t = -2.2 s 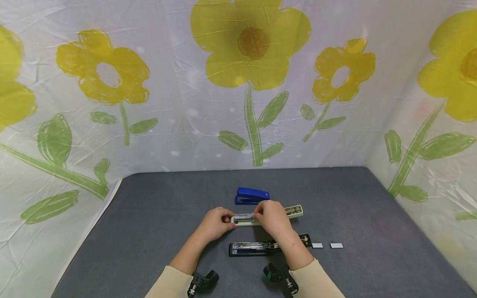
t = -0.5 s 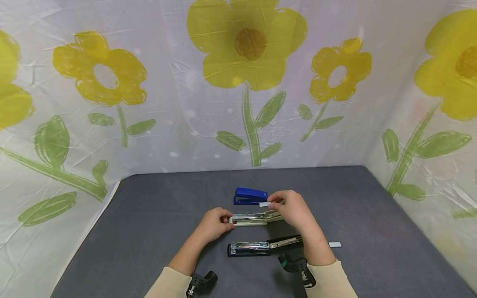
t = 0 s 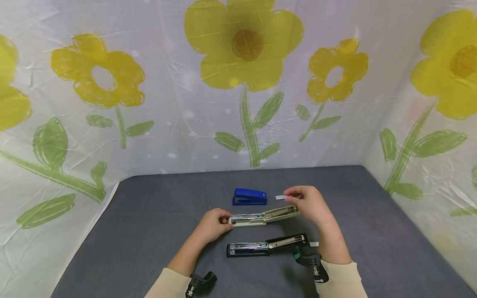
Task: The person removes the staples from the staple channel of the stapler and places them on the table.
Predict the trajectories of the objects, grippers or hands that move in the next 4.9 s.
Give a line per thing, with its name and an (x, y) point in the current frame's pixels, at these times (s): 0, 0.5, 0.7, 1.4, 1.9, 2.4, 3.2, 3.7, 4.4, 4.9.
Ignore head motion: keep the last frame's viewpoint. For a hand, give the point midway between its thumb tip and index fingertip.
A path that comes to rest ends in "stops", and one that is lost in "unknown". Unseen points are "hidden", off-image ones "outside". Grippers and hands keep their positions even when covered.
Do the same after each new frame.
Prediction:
silver staple strip: (280, 197) (301, 197) (307, 198) (308, 211) (307, 215) stops
right hand: (280, 196) (300, 197) (306, 199) (308, 210) (306, 215) (306, 214) (301, 198) (283, 193) (254, 205) (242, 218)

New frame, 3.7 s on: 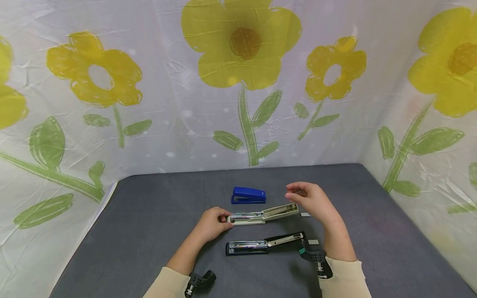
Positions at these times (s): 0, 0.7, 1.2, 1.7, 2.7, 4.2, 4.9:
silver staple strip: (236, 215) (236, 215) (236, 215) (236, 216) (236, 215) (253, 200) (276, 192)
right hand: (281, 191) (253, 204) (241, 217) (237, 220) (234, 211) (253, 199) (277, 190)

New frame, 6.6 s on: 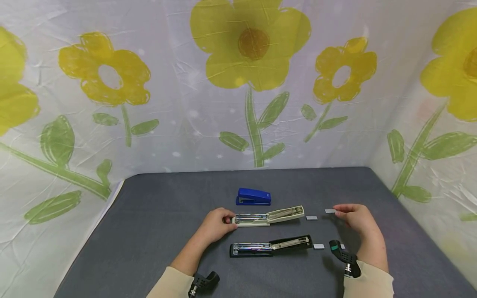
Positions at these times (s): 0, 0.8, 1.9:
right hand: (330, 210) (329, 213) (257, 195)

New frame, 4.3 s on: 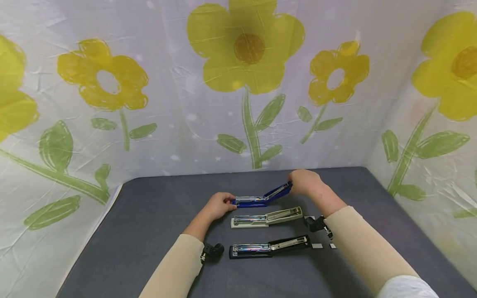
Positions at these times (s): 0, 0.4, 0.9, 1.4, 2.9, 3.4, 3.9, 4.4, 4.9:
blue stapler: (262, 200) (263, 200) (263, 199) (262, 200) (253, 201) stops
right hand: (284, 187) (288, 193) (283, 190) (268, 185) (254, 200) (249, 197) stops

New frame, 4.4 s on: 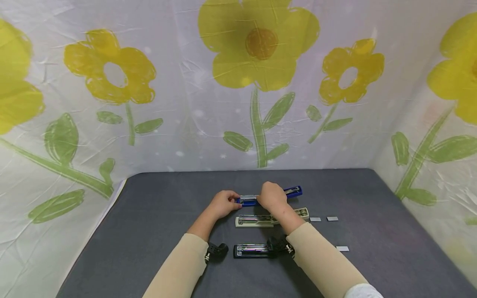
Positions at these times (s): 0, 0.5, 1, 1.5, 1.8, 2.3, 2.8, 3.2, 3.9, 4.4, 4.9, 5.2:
blue stapler: (256, 201) (257, 201) (257, 201) (262, 200) (265, 199) stops
silver staple strip: (253, 197) (253, 196) (253, 195) (256, 190) (258, 187) (273, 182) (291, 179) (304, 182) (311, 195) (307, 198) stops
right hand: (255, 199) (253, 197) (251, 194) (255, 189) (258, 186) (273, 182) (291, 178) (303, 181) (311, 194) (307, 198) (308, 195) (306, 188)

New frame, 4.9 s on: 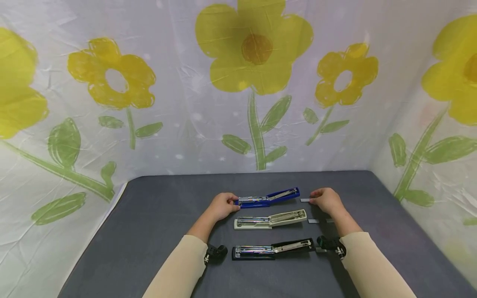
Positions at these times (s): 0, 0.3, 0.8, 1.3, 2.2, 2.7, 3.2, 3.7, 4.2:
blue stapler: (267, 199) (267, 200) (267, 200) (267, 200) (253, 204) (249, 204) stops
right hand: (307, 197) (304, 190) (289, 180) (272, 179) (244, 195) (244, 199) (244, 199) (242, 196) (240, 196)

